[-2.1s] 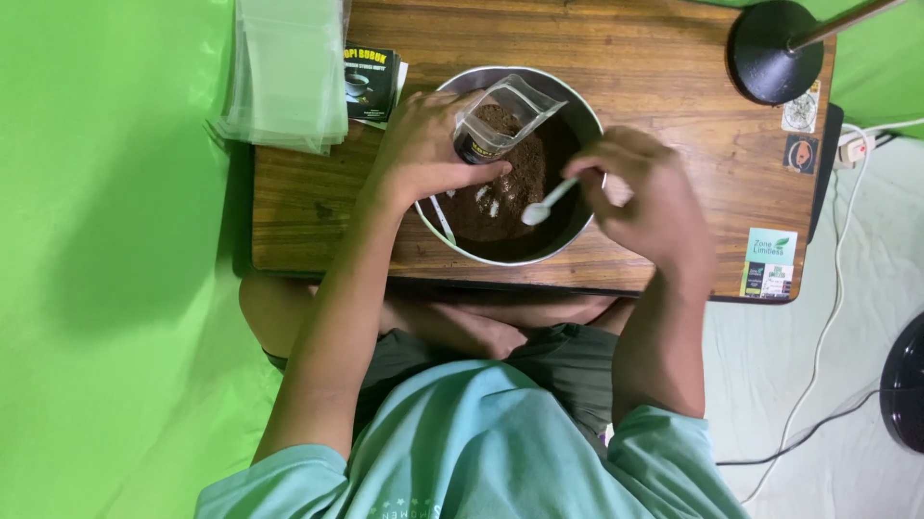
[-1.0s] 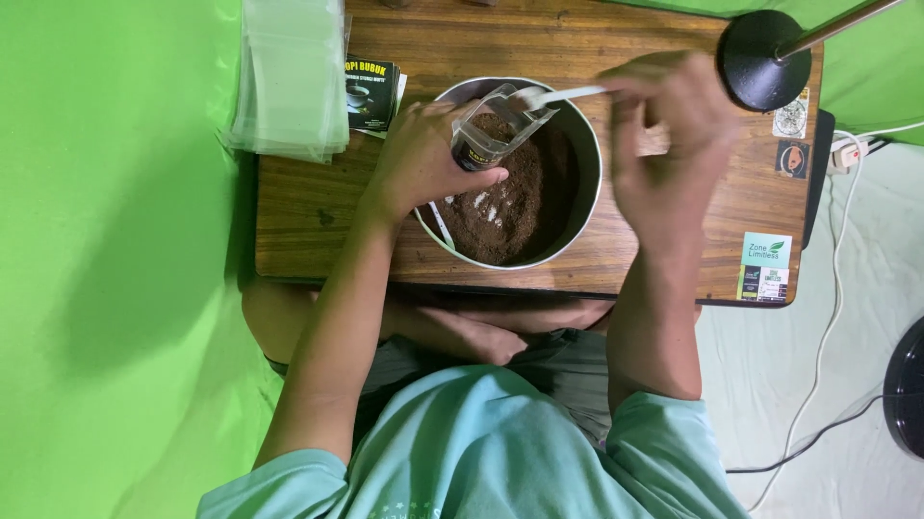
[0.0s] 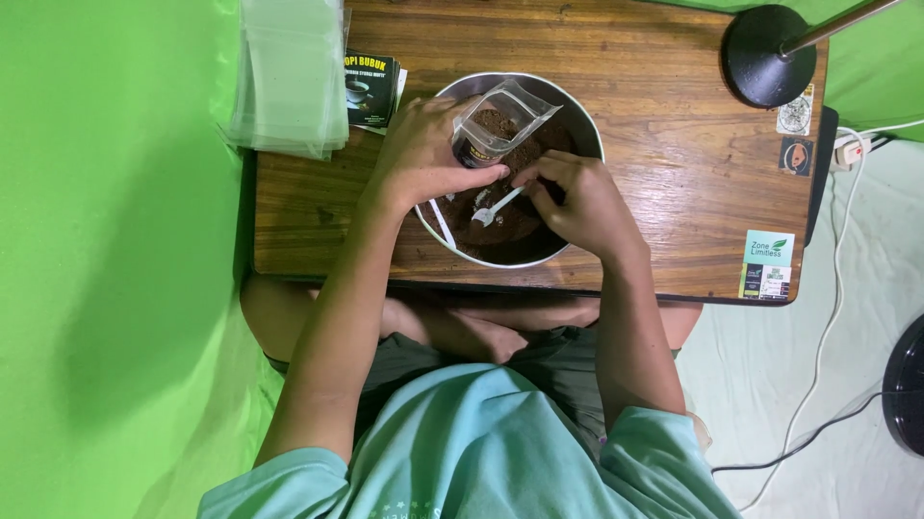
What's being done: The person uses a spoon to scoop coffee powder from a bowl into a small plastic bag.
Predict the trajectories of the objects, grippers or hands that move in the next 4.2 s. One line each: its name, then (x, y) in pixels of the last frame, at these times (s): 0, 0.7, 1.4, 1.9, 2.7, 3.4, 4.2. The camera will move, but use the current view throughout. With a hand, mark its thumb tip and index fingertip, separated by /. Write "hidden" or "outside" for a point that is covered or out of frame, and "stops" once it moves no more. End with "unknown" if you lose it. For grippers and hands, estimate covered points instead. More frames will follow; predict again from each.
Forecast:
white plastic spoon: (501, 203) (539, 104) (504, 187) (498, 205) (569, 99) (503, 207) (548, 103)
right hand: (538, 191)/(519, 182) (614, 107)/(580, 96) (542, 181)/(528, 167) (526, 201)/(517, 188) (621, 107)/(619, 109) (527, 199)/(517, 189) (605, 108)/(594, 102)

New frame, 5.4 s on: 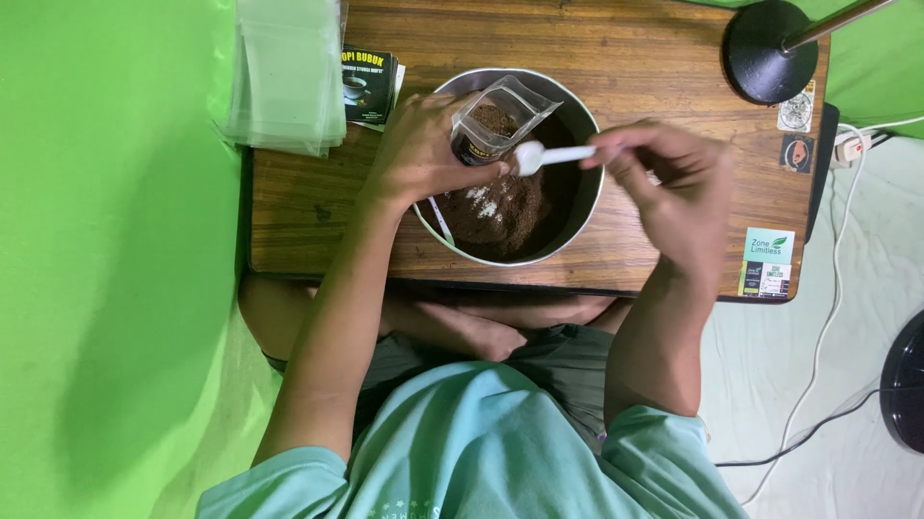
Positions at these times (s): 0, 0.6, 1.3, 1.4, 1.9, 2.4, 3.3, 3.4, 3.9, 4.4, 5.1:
white plastic spoon: (557, 154) (595, 133) (535, 196) (541, 190) (538, 98) (526, 190) (585, 92) (554, 99) (534, 185) (515, 209) (546, 101)
left hand: (515, 164)/(504, 88) (510, 173)/(486, 86) (504, 171)/(495, 93) (506, 175)/(492, 93) (505, 176)/(495, 91) (503, 173)/(493, 91) (509, 176)/(484, 91) (506, 177)/(487, 89) (503, 174)/(489, 89) (504, 171)/(494, 97) (505, 176)/(489, 88)
right hand: (598, 151)/(600, 139) (640, 124)/(643, 128) (566, 186)/(553, 176) (576, 180)/(564, 171) (600, 101)/(581, 92) (567, 180)/(545, 173) (635, 90)/(631, 95) (606, 93)/(599, 93) (571, 178)/(559, 168) (548, 196)/(534, 189) (606, 113)/(593, 100)

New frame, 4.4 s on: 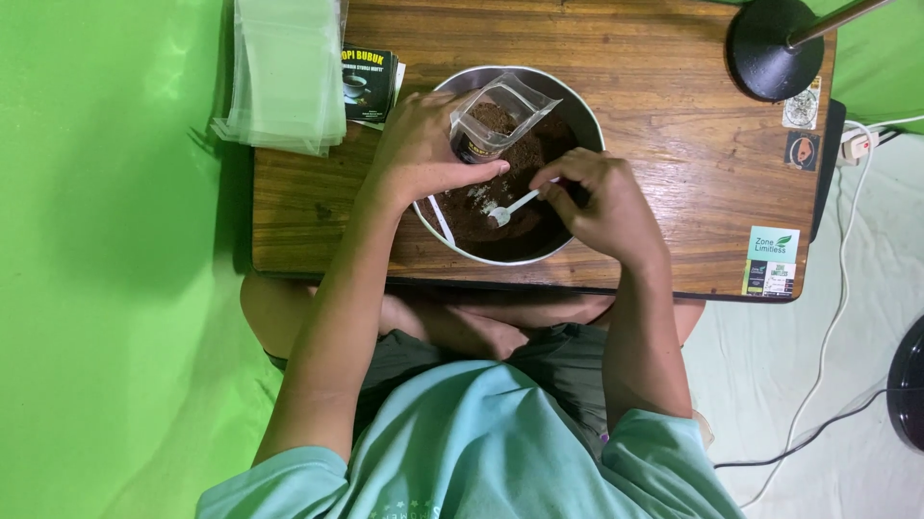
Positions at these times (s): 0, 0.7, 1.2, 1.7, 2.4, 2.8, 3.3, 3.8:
white plastic spoon: (517, 205) (547, 95) (537, 185) (543, 194) (537, 95) (500, 113) (499, 95) hidden
right hand: (550, 192)/(535, 185) (609, 107)/(595, 95) (574, 167)/(557, 164) (575, 184)/(562, 174) (593, 70)/(579, 79) (547, 86)/(516, 79) (545, 103)/(498, 97) (546, 99)/(528, 103)

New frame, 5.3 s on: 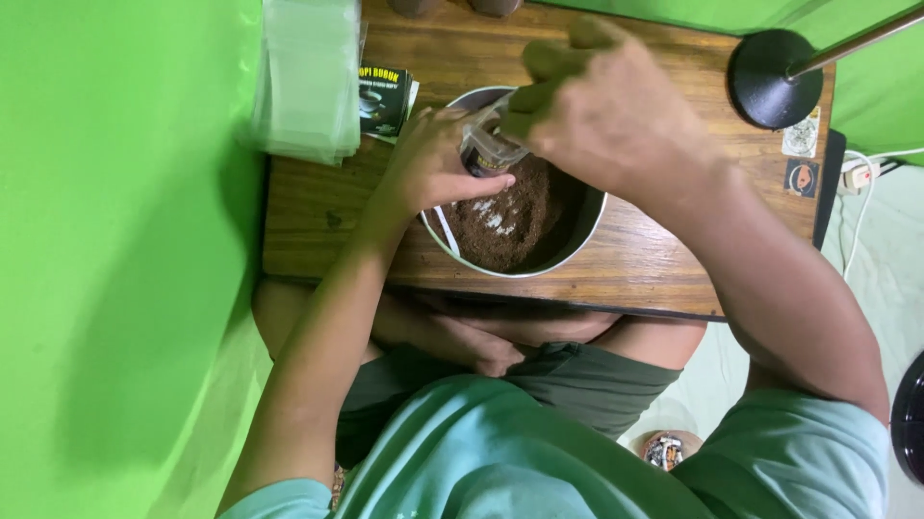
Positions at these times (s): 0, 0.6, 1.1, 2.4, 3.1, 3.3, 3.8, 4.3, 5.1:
white plastic spoon: hidden (505, 143) hidden (508, 128) (510, 123) (508, 137) (520, 143) hidden hidden
left hand: (511, 186)/(522, 112) (512, 187)/(521, 104) (511, 182)/(517, 118) (513, 180)/(511, 136) (512, 179)/(519, 123) (515, 177)/(526, 120) (510, 179)/(516, 131) (512, 179)/(517, 120) (506, 172)/(507, 129)
right hand: (551, 115)/(534, 116) (569, 98)/(501, 109) (539, 124)/(544, 136) (570, 92)/(519, 100) (564, 83)/(524, 83) (541, 103)/(516, 110) (545, 113)/(547, 124) (567, 99)/(556, 113) (557, 102)/(561, 125)

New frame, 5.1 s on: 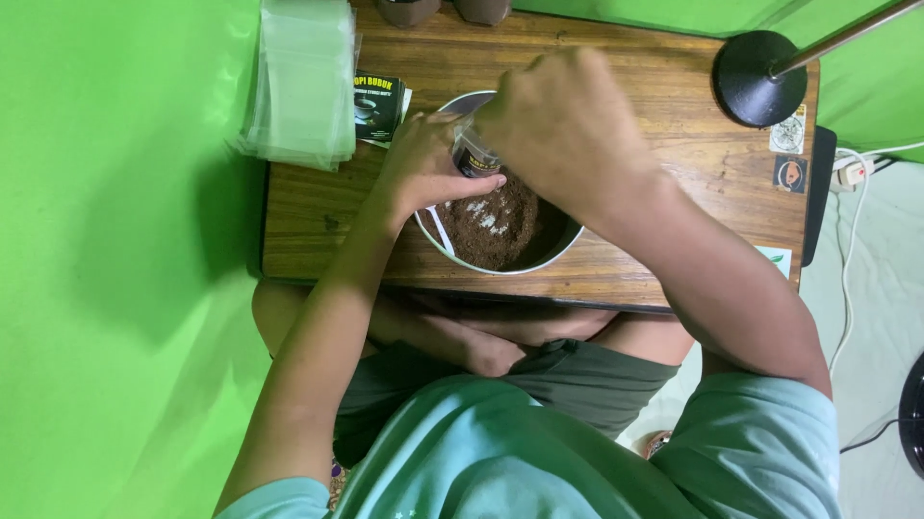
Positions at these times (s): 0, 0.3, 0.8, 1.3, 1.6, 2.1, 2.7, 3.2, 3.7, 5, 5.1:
white plastic spoon: hidden hidden (475, 130) (486, 123) (506, 120) (581, 183) (497, 192) (493, 206) (499, 207) (503, 205) (506, 205)
clear plastic bag with black label: (475, 147) (475, 150) (483, 144) (484, 139) (488, 135) (489, 135) (487, 133) (486, 135) (487, 136) (482, 126) (482, 126)
left hand: (495, 179)/(495, 138) (495, 180)/(496, 134) (492, 181)/(492, 134) (495, 177)/(492, 126) (498, 179)/(490, 122) (503, 178)/(487, 109) (503, 165)/(491, 117) (503, 167)/(492, 119) (509, 172)/(493, 123) (501, 162)/(487, 122) (503, 161)/(489, 118)
right hand: (537, 108)/(542, 130) (522, 103)/(530, 123) (517, 95)/(489, 95) (533, 78)/(525, 95) (553, 92)/(548, 97) (623, 186)/(619, 166) (523, 180)/(516, 174) (521, 191)/(509, 185) (517, 194)/(519, 188) (531, 185)/(516, 181) (536, 181)/(518, 177)

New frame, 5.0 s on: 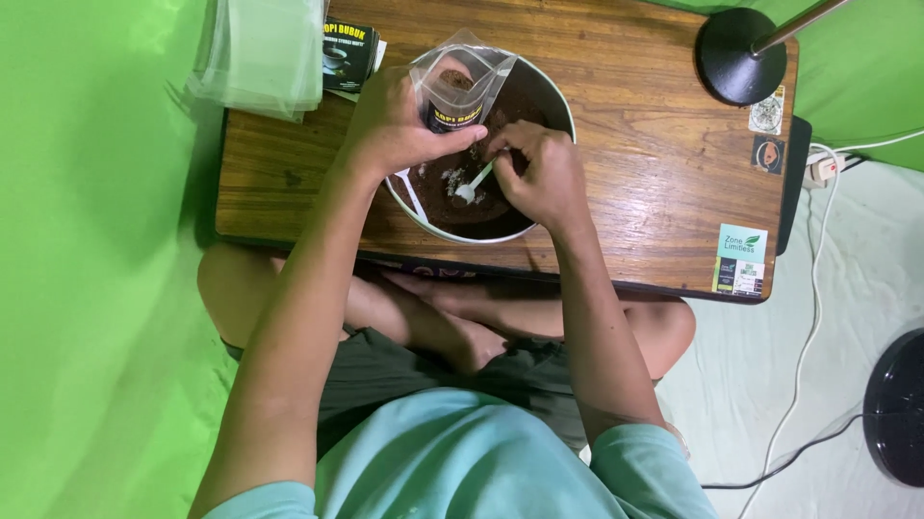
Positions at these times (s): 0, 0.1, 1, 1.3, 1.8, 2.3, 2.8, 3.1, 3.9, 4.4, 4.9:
white plastic spoon: (478, 179) (481, 179) (519, 142) (562, 51) (551, 135) (463, 171) (551, 125) (516, 63) (495, 181) (511, 167) (552, 65)
right hand: (507, 158)/(492, 154) (512, 154)/(495, 150) (557, 127)/(534, 122) (624, 28)/(592, 21) (615, 115)/(587, 109) (492, 162)/(488, 161) (598, 118)/(579, 109) (579, 64)/(549, 59) (517, 166)/(515, 164) (541, 154)/(524, 146) (608, 45)/(588, 37)

